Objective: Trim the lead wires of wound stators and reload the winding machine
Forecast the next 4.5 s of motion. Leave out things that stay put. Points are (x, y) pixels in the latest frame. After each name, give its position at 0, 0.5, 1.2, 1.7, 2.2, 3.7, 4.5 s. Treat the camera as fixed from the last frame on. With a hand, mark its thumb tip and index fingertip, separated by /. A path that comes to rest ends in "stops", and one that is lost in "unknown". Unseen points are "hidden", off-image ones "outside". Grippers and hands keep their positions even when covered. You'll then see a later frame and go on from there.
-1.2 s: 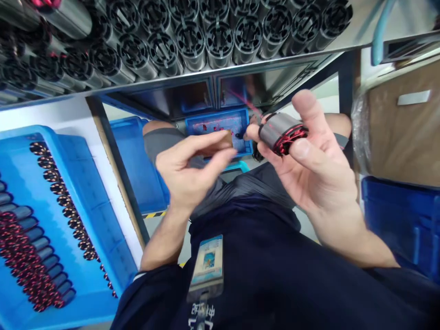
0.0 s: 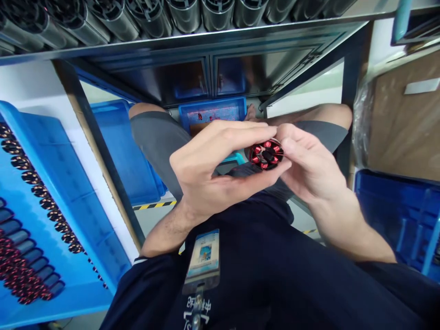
red-wound stator: (266, 154) (265, 163) (257, 166) (253, 171) (241, 168) (226, 183) (243, 209)
left hand: (286, 163)/(274, 133) (282, 171)/(284, 158) (283, 192)/(274, 146) (275, 188)/(268, 148) (272, 177)/(262, 157) (262, 193)/(247, 173) (227, 192)/(258, 181)
right hand: (273, 141)/(277, 156) (274, 149)/(280, 151) (276, 163)/(271, 164) (263, 153)/(267, 150) (272, 153)/(258, 131) (243, 184)/(247, 181) (262, 219)/(272, 216)

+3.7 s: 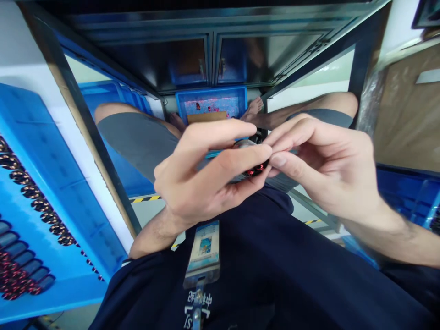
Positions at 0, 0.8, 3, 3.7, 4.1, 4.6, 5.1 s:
red-wound stator: (252, 159) (264, 192) hidden hidden hidden hidden hidden
red-wound stator: hidden hidden hidden hidden hidden (295, 131) (319, 119)
left hand: (281, 177)/(271, 151) (244, 175)/(269, 168) unknown
right hand: (263, 166)/(267, 162) (279, 205)/(290, 201) (273, 187)/(291, 193) unknown

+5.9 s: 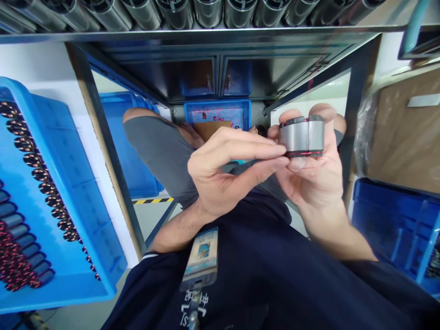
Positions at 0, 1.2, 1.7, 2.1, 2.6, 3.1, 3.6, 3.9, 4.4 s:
red-wound stator: (302, 138) (259, 154) (258, 159) (252, 163) (261, 166) (258, 168) (262, 171) (260, 162) (259, 163)
left hand: (298, 180)/(282, 152) (243, 139)/(232, 106) (265, 165)/(258, 134) (269, 171)/(272, 146) (275, 171)/(285, 154) (282, 178)/(287, 149) (330, 180)/(323, 105) (264, 172)/(271, 146) (264, 155)/(269, 149)
right hand: (276, 170)/(305, 122) (250, 162)/(276, 136) (274, 152)/(282, 155) (256, 177)/(266, 146) (271, 150)/(270, 152) (270, 174)/(274, 147) (273, 159)/(267, 148) (281, 154)/(275, 121) (268, 143)/(266, 140)

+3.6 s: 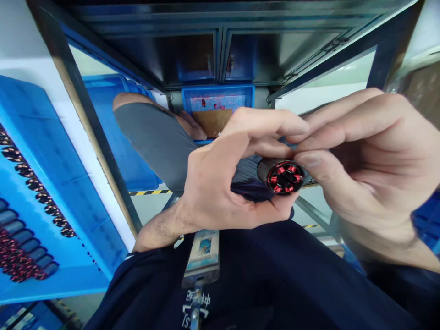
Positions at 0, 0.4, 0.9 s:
red-wound stator: (282, 176) (275, 162) (273, 163)
left hand: (386, 198)/(390, 87) (279, 175)/(292, 143) (278, 152)/(287, 146)
right hand: (290, 159)/(289, 147) (306, 154)/(301, 111) (286, 139)/(285, 135)

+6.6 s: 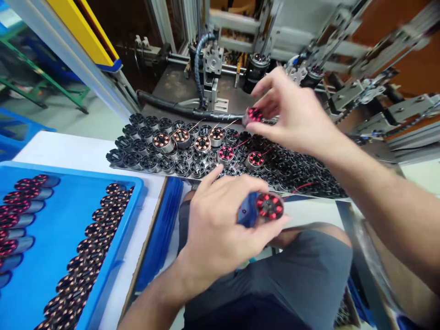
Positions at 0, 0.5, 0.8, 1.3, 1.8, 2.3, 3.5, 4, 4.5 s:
red-wound stator: (268, 207) (275, 159) (275, 159) (275, 159) (275, 159) (275, 159) hidden hidden hidden
red-wound stator: (253, 117) (435, 287) (369, 306) (377, 302) (378, 304) (370, 278) (324, 275) (320, 274) (325, 280)
left hand: (281, 210)/(268, 194) (336, 247)/(351, 228) (344, 299)/(348, 283) (278, 245)/(285, 259) (305, 265)/(309, 269) (346, 286)/(352, 281) (343, 298)/(313, 262) unknown
right hand: (243, 132)/(255, 99) (358, 284)/outside outside/(358, 258) (368, 306)/(355, 261) (375, 308)/(353, 262) (349, 296)/(356, 252) (326, 270)/(325, 272) (318, 277)/(318, 272) (315, 296)/(328, 257)

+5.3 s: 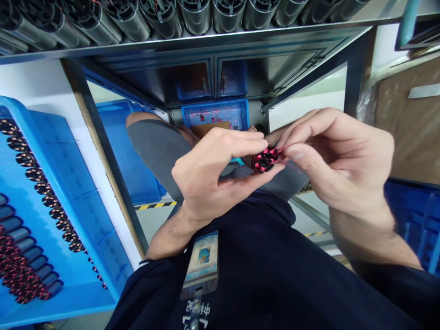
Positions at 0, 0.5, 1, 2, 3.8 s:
red-wound stator: (263, 159) (251, 164) (254, 161) (255, 162) (256, 167)
left hand: (300, 183)/(279, 148) (270, 152)/(263, 154) (258, 155)/(264, 147) (255, 172)/(263, 153) (263, 160)/(271, 161)
right hand: (277, 156)/(283, 145) (284, 145)/(303, 112) (261, 171)/(276, 154) (270, 149)/(275, 147) (268, 149)/(266, 146)

